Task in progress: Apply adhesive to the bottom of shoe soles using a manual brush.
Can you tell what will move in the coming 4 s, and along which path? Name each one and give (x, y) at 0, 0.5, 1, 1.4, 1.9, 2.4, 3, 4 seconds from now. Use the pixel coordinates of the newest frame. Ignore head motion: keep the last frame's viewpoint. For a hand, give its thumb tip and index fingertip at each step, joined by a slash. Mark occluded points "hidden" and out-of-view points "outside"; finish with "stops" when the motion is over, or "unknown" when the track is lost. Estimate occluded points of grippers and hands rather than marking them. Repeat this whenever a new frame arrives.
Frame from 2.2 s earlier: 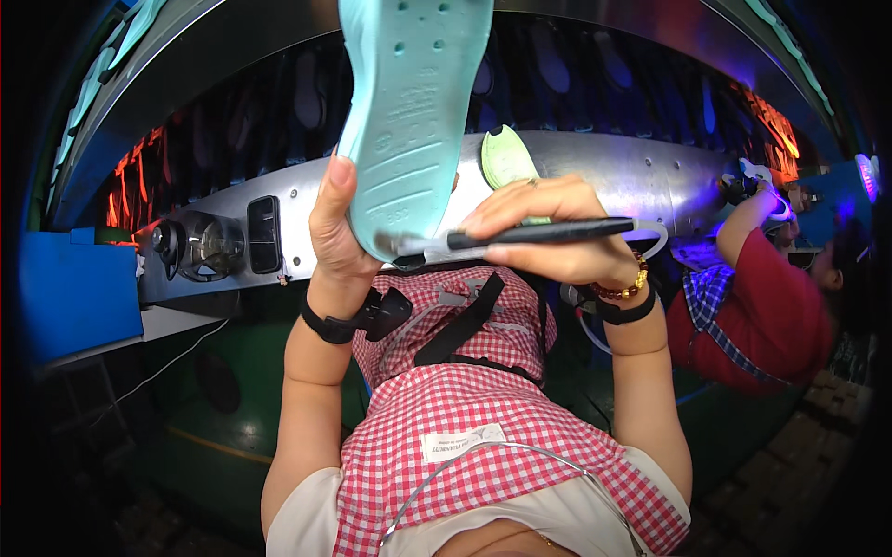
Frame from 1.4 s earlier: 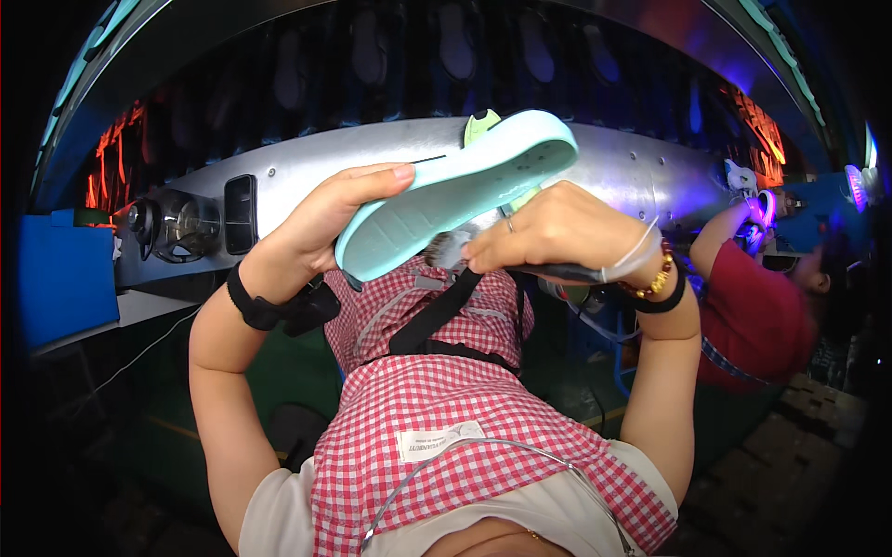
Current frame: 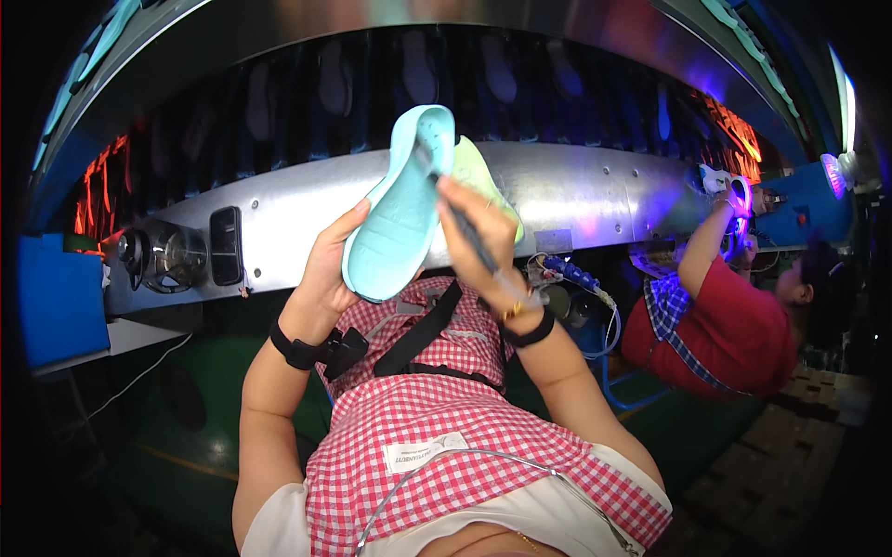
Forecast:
black-handled glue brush: (460, 216) (532, 207) (489, 190) (507, 209) (540, 207) (527, 199) (426, 178) (430, 275)
turquoise shoe sole: (401, 206) outside hidden hidden hidden hidden hidden hidden
turquoise shoe sole: hidden hidden outside outside outside (348, 198) (393, 238) (351, 224)
left hand: (362, 202)/(400, 201) outside outside outside outside (283, 226)/(382, 212) (319, 210)/(397, 189) (275, 209)/(356, 172)
right hand: (445, 207)/(446, 182) (557, 216)/(544, 198) (508, 195)/(494, 183) (520, 210)/(507, 199) (543, 211)/(541, 198) (533, 201)/(530, 191) (419, 182)/(414, 170) (420, 294)/(403, 275)

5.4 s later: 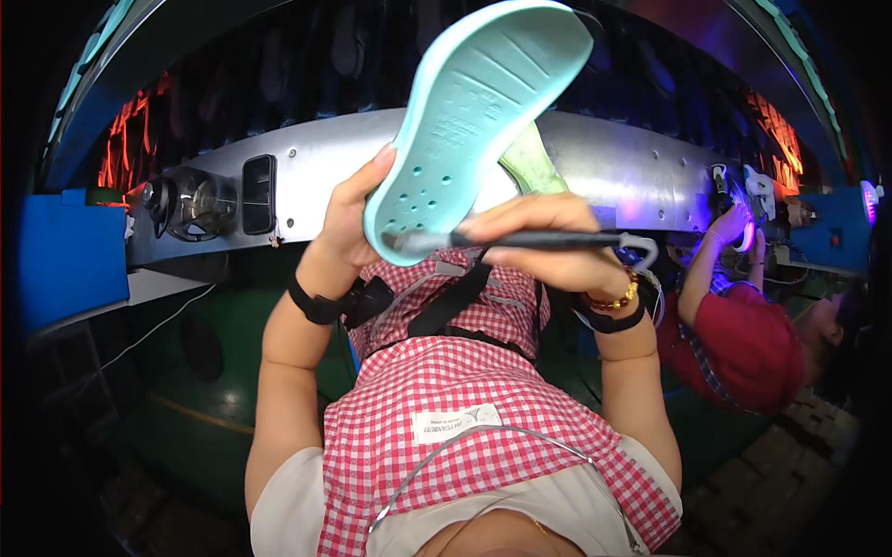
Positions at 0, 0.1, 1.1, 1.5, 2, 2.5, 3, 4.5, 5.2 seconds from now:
black-handled glue brush: (499, 240) (502, 269) (538, 318) (468, 233) (491, 294) (494, 219) (487, 253) (547, 268) (502, 186)
turquoise shoe sole: (460, 128) (471, 149) (371, 187) (403, 181) (372, 171) (346, 134) (383, 109) (450, 205) (454, 151)
left hand: (365, 146)/(429, 137) (394, 155)/(447, 155) (285, 165)/(361, 139) (313, 159)/(395, 125) (264, 160)/(358, 100) (245, 151)/(333, 89) (303, 144)/(389, 100) (408, 179)/(437, 190) (400, 153)/(438, 153)
right hand: (491, 272)/(475, 251) (500, 290)/(482, 275) (536, 322)/(534, 311) (470, 240)/(463, 218) (482, 297)/(462, 273) (505, 230)/(490, 202) (486, 259)/(471, 234) (546, 259)/(518, 255) (497, 192)/(490, 173)

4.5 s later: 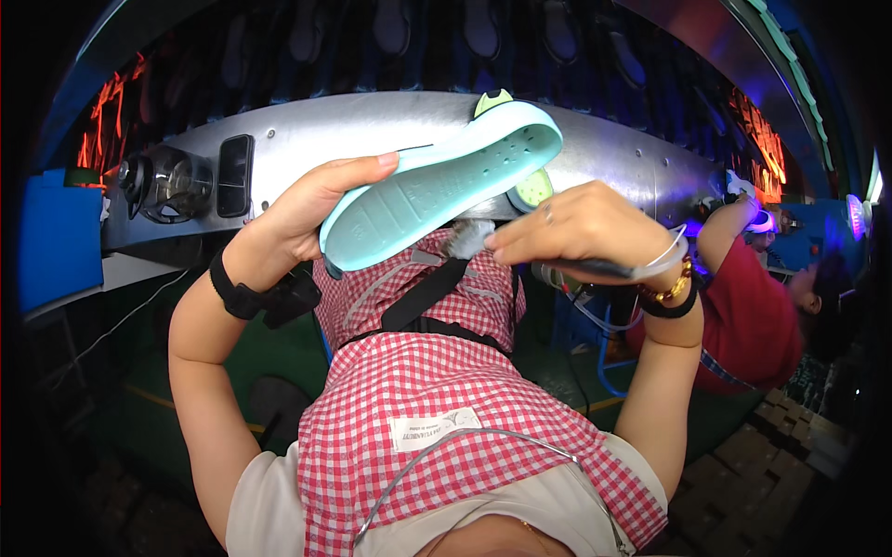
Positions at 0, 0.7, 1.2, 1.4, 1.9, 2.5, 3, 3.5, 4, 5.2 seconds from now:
black-handled glue brush: (537, 258) (492, 172) (473, 131) (456, 168) (594, 152) (577, 173) (585, 176) (556, 162) (455, 126) (506, 218)
turquoise shoe sole: (439, 188) (443, 134) (431, 134) (426, 127) outside hidden hidden hidden hidden hidden
turquoise shoe sole: hidden hidden hidden hidden hidden hidden outside (381, 163) (422, 170) (349, 125)
left hand: (397, 158)/(425, 173) (388, 132)/(427, 135) (399, 130)/(433, 127) (394, 124)/(426, 122) unknown
right hand: (536, 248)/(507, 243) (487, 177)/(481, 158) (463, 139)/(474, 109) (446, 178)/(456, 146) (637, 166)/(612, 138) (581, 182)/(583, 165) (591, 180)/(587, 164) (565, 166)/(561, 150) (439, 132)/(436, 111) (492, 238)/(483, 211)

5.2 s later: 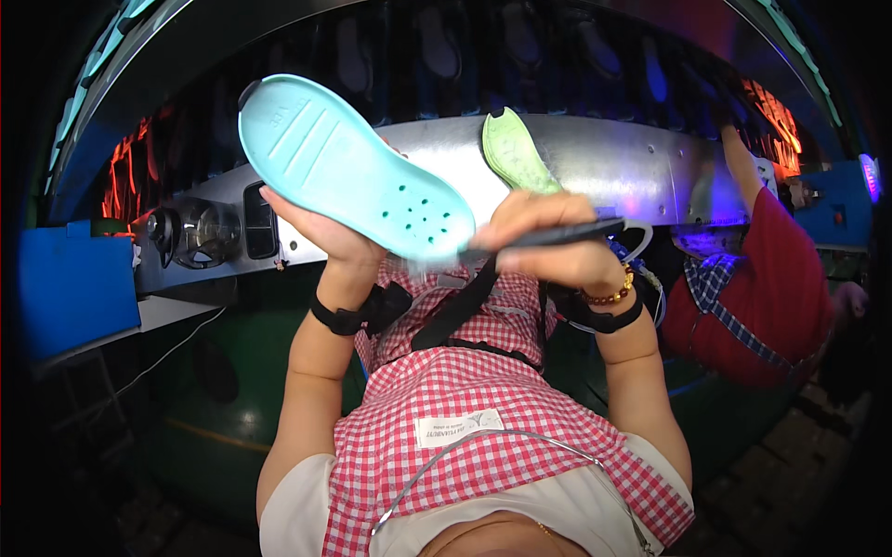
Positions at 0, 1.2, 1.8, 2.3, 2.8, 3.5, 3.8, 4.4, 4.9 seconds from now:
black-handled glue brush: (509, 244) (538, 282) (545, 259) (490, 223) (496, 238) (480, 218) (474, 258) (489, 266) (508, 274)
turquoise shoe sole: (355, 170) (468, 206) (427, 209) (404, 216) (379, 200) (343, 151) (359, 144) (374, 128) (460, 206)
left hand: (267, 191)/(338, 120) (409, 186)/(450, 200) (303, 218)/(346, 214) (330, 174)/(412, 151) (291, 184)/(382, 138) (266, 183)/(347, 114) (298, 179)/(363, 122) (292, 151)/(357, 112) (413, 179)/(446, 190)
right hand: (499, 264)/(486, 240) (538, 298)/(514, 288) (548, 279)/(535, 268) (484, 241)/(473, 218) (482, 276)/(466, 253) (501, 225)/(484, 206) (480, 267)/(465, 242) (489, 286)/(472, 264) (511, 294)/(492, 285)

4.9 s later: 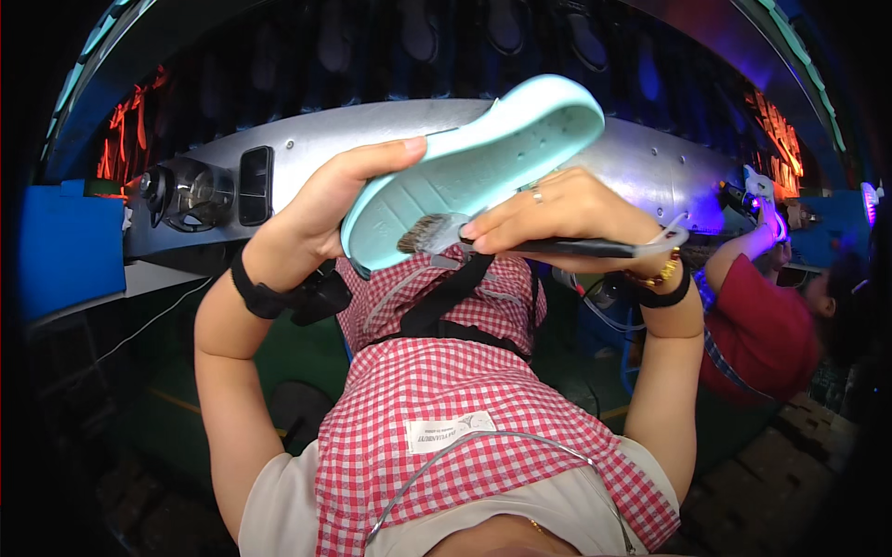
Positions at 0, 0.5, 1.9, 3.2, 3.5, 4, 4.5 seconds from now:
black-handled glue brush: (513, 242) (537, 212) (614, 184) (584, 179) (603, 178) (574, 150) (461, 124)
turquoise shoe sole: (467, 174) (441, 181) hidden hidden hidden hidden hidden
turquoise shoe sole: hidden hidden hidden outside outside (385, 181) (429, 179)
left hand: (422, 139)/(454, 156) (392, 155)/(420, 167) unknown
right hand: (515, 264)/(497, 251) (545, 218)/(518, 211) (618, 191)/(616, 174) (577, 185)/(581, 166) (601, 179)/(603, 164) (581, 152)/(577, 138) (442, 130)/(437, 117)

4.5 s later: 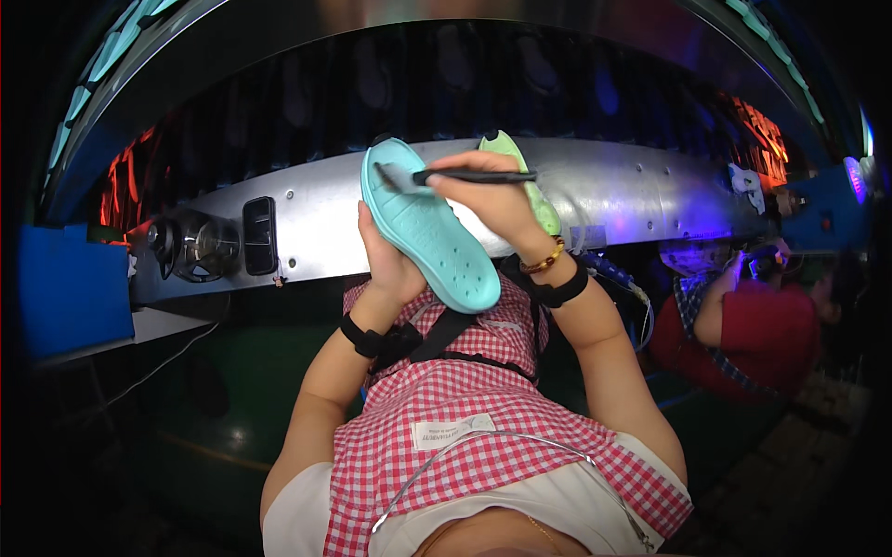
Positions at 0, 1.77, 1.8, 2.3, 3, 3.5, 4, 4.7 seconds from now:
black-handled glue brush: (453, 175) (490, 247) (491, 244) (492, 304) (523, 253) (490, 233) (484, 309) (475, 263)
turquoise shoe sole: (426, 226) (348, 185) (354, 179) (457, 194) (431, 242) (412, 236) (377, 215) (380, 173)
left hand: (359, 202)/(415, 178) (251, 197)/(336, 126) (255, 191)/(338, 124) (390, 196)/(442, 196) (333, 229)/(381, 231) (329, 200)/(412, 170) (281, 208)/(363, 149) (308, 208)/(387, 154)
right hand: (436, 183)/(430, 170) (499, 260)/(485, 244) (500, 251)/(486, 236) (493, 325)/(477, 310) (526, 273)/(516, 254) (477, 242)/(470, 219) (466, 326)/(450, 308) (483, 270)/(469, 252)

